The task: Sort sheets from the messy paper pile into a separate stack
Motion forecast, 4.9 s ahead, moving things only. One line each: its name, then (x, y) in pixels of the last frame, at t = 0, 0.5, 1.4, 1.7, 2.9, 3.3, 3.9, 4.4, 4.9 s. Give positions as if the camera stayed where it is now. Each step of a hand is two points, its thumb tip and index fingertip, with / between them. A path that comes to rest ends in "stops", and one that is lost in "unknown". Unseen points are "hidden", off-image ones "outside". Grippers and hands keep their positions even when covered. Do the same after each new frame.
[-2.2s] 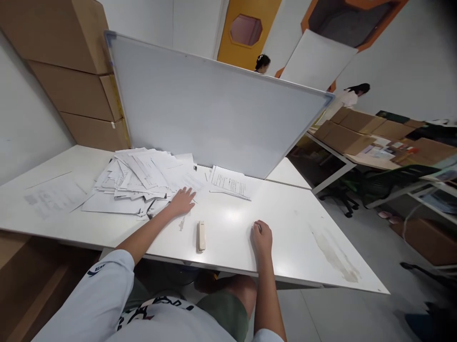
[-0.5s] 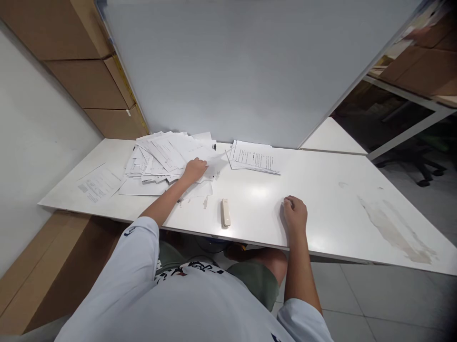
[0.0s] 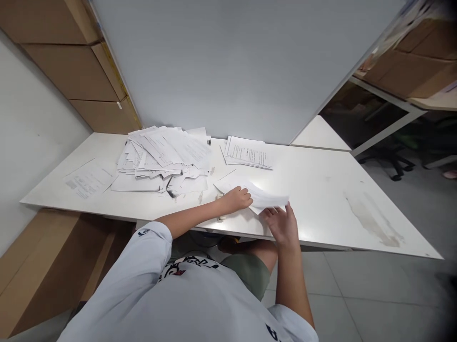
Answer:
printed paper sheets: (251, 193) (273, 226) (284, 234) (294, 220) (275, 215) (276, 223) (259, 235) (239, 242) (247, 230)
left hand: (244, 197)/(244, 203) (258, 234)/(266, 224) (256, 229)/(259, 213) (256, 212)/(251, 189) (244, 206)/(246, 204) (238, 215)/(245, 211) (231, 210)/(234, 203) (223, 212)/(227, 197) (223, 210)/(228, 196)
right hand: (288, 200)/(274, 200) (286, 250)/(287, 243) (299, 252)/(301, 247) (313, 236)/(314, 232) (293, 220)/(293, 217) (295, 228)/(296, 229) (285, 232)/(280, 227) (265, 242)/(260, 238) (272, 233)/(268, 229)

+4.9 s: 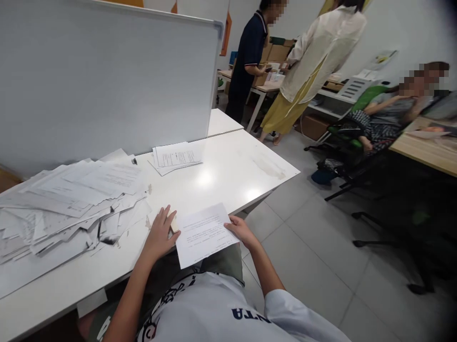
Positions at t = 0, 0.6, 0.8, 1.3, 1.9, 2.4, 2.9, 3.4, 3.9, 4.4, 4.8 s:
cream stapler: (174, 225) (175, 222) (174, 219) (175, 223) (177, 219) (174, 223) (171, 234) (167, 229) stops
printed paper sheets: (205, 235) (203, 225) (204, 223) (202, 225) (220, 189) (222, 150) (177, 163) stops
printed paper sheets: hidden hidden hidden hidden (118, 175) (118, 175) (118, 175) (119, 188) (142, 190) (152, 185) (165, 174)
left hand: (178, 229)/(178, 212) (179, 225)/(176, 208) (177, 221)/(176, 205) (178, 224)/(178, 210) (181, 226)/(177, 206) (179, 227)/(177, 210) (185, 249)/(177, 221) (121, 208)/(116, 197) (147, 202)/(156, 191) (153, 200)/(157, 186) (137, 181)/(131, 173)
right hand: (224, 223)/(221, 221) (220, 212)/(218, 208) (226, 205)/(224, 203) (218, 216)/(217, 214) (239, 194)/(238, 193) (237, 162)/(238, 158) (193, 161)/(194, 154) (191, 173)/(195, 161) (165, 184)/(163, 191) (167, 186)/(168, 182) (179, 176)/(181, 165)

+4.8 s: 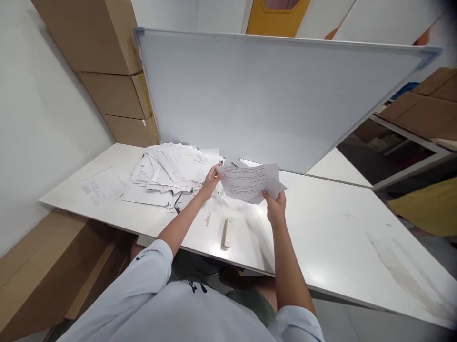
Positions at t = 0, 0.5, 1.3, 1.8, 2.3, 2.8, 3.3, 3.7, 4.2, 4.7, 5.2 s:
printed paper sheets: (251, 181) (258, 193) (252, 193) (263, 266) (259, 281) (263, 279) (262, 273) (269, 275) (333, 191) (262, 175) (265, 180)
left hand: (225, 173)/(222, 164) (233, 186)/(232, 184) (235, 191)/(230, 189) (232, 215)/(235, 216) (240, 233)/(243, 229) (240, 231)/(244, 225) (243, 228)/(250, 229) (247, 224)/(250, 225) (241, 223)/(247, 222) (203, 200)/(210, 196) (199, 183)/(201, 186)
right hand: (263, 190)/(269, 181) (278, 203)/(279, 198) (271, 203)/(271, 202) (292, 285)/(286, 275) (288, 298)/(285, 291) (293, 301)/(290, 293) (292, 296)/(288, 289) (298, 297)/(296, 289) (338, 221)/(349, 229) (271, 181)/(285, 174) (277, 219)/(282, 213)

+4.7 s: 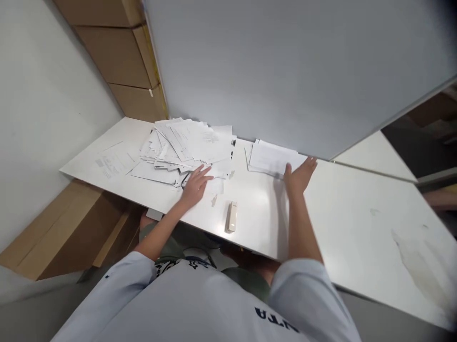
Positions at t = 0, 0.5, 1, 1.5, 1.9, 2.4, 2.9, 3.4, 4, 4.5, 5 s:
paper sheets with short text block: (211, 142) (209, 144) (213, 151) (219, 152) (219, 153) (224, 149) (226, 152) (229, 152) (228, 149) (246, 161) (317, 264)
left hand: (208, 182)/(215, 179) (205, 164)/(208, 167) (208, 169)/(212, 162) (211, 167)/(212, 161) (212, 166)/(212, 166) (210, 164)/(214, 165) (214, 164)/(215, 165) (220, 165)/(218, 161) (221, 161)/(224, 150) (238, 172)/(237, 173) (283, 255)/(294, 256)
right hand: (285, 167)/(304, 160) (286, 207)/(292, 201) (282, 207)/(284, 201) (281, 207)/(282, 202) (282, 207)/(281, 202) (282, 206)/(280, 203) (283, 206)/(281, 203) (287, 206)/(284, 204) (287, 206)/(284, 204) (280, 203)/(273, 200) unknown

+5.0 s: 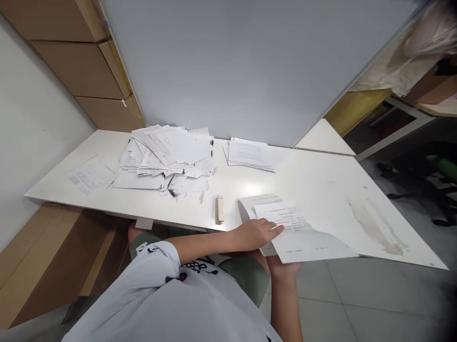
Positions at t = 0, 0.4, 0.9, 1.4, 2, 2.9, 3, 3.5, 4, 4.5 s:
cream stapler: (220, 209) (220, 209) (220, 209) (220, 209) (220, 209) (220, 209) (220, 209) (220, 209) (220, 198) (222, 198)
paper sheets with short text block: (293, 231) (277, 222) (297, 218) (297, 217) (289, 216) (264, 251) (258, 251) (252, 239) (252, 234) (254, 235)
left hand: (268, 232)/(276, 231) (255, 229)/(263, 219) (262, 210)/(256, 183) (263, 217)/(266, 206) (255, 213)/(255, 202) (231, 247)/(235, 228) (221, 245)/(226, 230) (211, 220)/(219, 220) (240, 200)/(248, 199) (241, 199)/(253, 200)

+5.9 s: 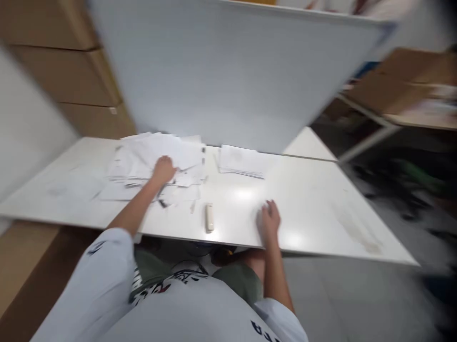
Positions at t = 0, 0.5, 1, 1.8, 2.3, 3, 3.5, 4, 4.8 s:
blank white paper sheets: (180, 154) hidden hidden (258, 233) (289, 222) (276, 220) (280, 229) (244, 257) (245, 255)

